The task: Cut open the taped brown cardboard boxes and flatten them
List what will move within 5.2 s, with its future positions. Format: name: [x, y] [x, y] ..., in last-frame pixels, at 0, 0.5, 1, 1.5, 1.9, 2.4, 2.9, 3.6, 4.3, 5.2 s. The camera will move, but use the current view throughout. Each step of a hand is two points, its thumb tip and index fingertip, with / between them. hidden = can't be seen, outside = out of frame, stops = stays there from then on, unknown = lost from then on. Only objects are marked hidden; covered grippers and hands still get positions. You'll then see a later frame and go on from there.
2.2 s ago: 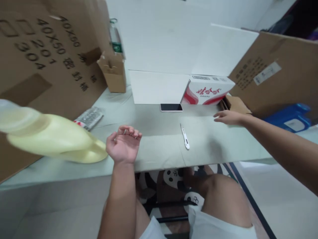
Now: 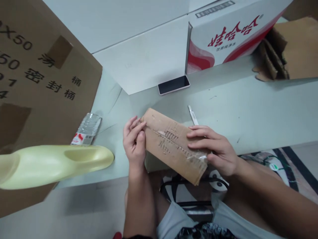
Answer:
small brown cardboard box: [173, 145] [181, 142] hidden [183, 153] [173, 168] [178, 160] [188, 153] [189, 149] [196, 152] [167, 171]
white utility knife: [193, 117] [193, 117] [193, 117] [197, 121] [242, 127] [230, 174] [230, 168] [232, 173] [292, 168] [212, 129]
right hand: [207, 161]/[187, 149] [201, 142]/[181, 134] [193, 153]/[185, 138] [195, 131]/[195, 118] [231, 145]/[233, 129] [221, 183]/[210, 167] [223, 171]/[213, 166] [222, 172]/[210, 170] [283, 159]/[258, 155] [197, 148]/[193, 131]

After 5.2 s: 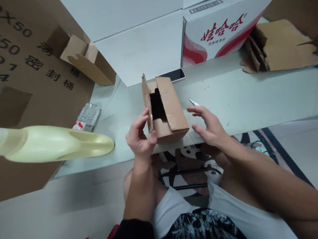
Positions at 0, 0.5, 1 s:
small brown cardboard box: [164, 110] [147, 109] [148, 106]
left hand: [150, 129]/[145, 117] [119, 129]/[127, 121] [133, 129]/[134, 126]
right hand: [190, 124]/[186, 110] [181, 135]/[178, 131] [175, 135]/[172, 113]

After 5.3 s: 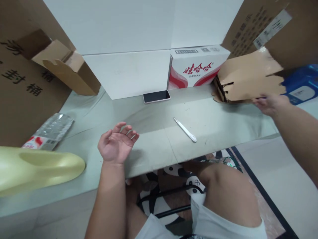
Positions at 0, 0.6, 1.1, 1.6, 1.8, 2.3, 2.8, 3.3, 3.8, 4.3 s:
left hand: [111, 129]/[122, 125] [115, 128]/[124, 126] [99, 126]/[112, 124] [98, 129]/[110, 127] [92, 130]/[104, 127] [87, 131]/[100, 128] [88, 130]/[101, 126] [90, 129]/[103, 126] [87, 130]/[100, 127] [86, 129]/[100, 127]

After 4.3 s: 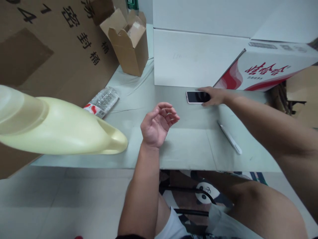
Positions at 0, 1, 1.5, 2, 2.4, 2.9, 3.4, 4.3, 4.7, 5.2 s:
white utility knife: [230, 137] [230, 137] [230, 137] [230, 137] [230, 137] [230, 137] [230, 137] [225, 131] [224, 129] [226, 129]
left hand: [159, 107]/[169, 108] [157, 108]/[168, 108] [163, 106]/[173, 107] [158, 107]/[169, 107] [160, 107]/[170, 107] [163, 108]/[172, 107] [162, 107]/[171, 108] [173, 107]/[180, 109] [183, 108]/[189, 110] [187, 108]/[191, 110]

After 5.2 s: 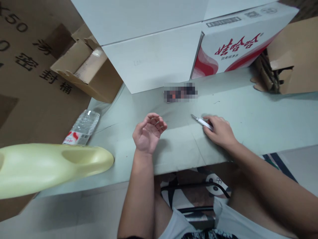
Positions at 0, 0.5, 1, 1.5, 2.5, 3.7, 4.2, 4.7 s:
white utility knife: [204, 123] [203, 123] [202, 123] [196, 128] stops
left hand: [148, 119]/[156, 118] [146, 121]/[154, 119] [144, 121]/[153, 119] [135, 123]/[144, 120] [136, 122]/[145, 119] [129, 121]/[139, 118] [130, 122]/[141, 120] [132, 121]/[142, 119]
right hand: [205, 126]/[202, 120] [204, 126]/[202, 120] [204, 126]/[200, 123] [193, 107]/[192, 103] [188, 99]/[189, 88] [183, 99]/[180, 84] [184, 99]/[185, 83] [184, 99]/[184, 81]

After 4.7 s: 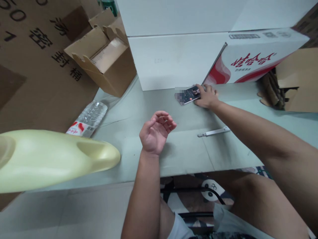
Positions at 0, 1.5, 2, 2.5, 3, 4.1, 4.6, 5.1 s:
left hand: [157, 117]/[165, 116] [163, 117]/[169, 116] [164, 117]/[171, 117] stops
right hand: [194, 102]/[196, 85] [195, 102]/[192, 94] [197, 100]/[194, 91] [197, 97]/[199, 88] stops

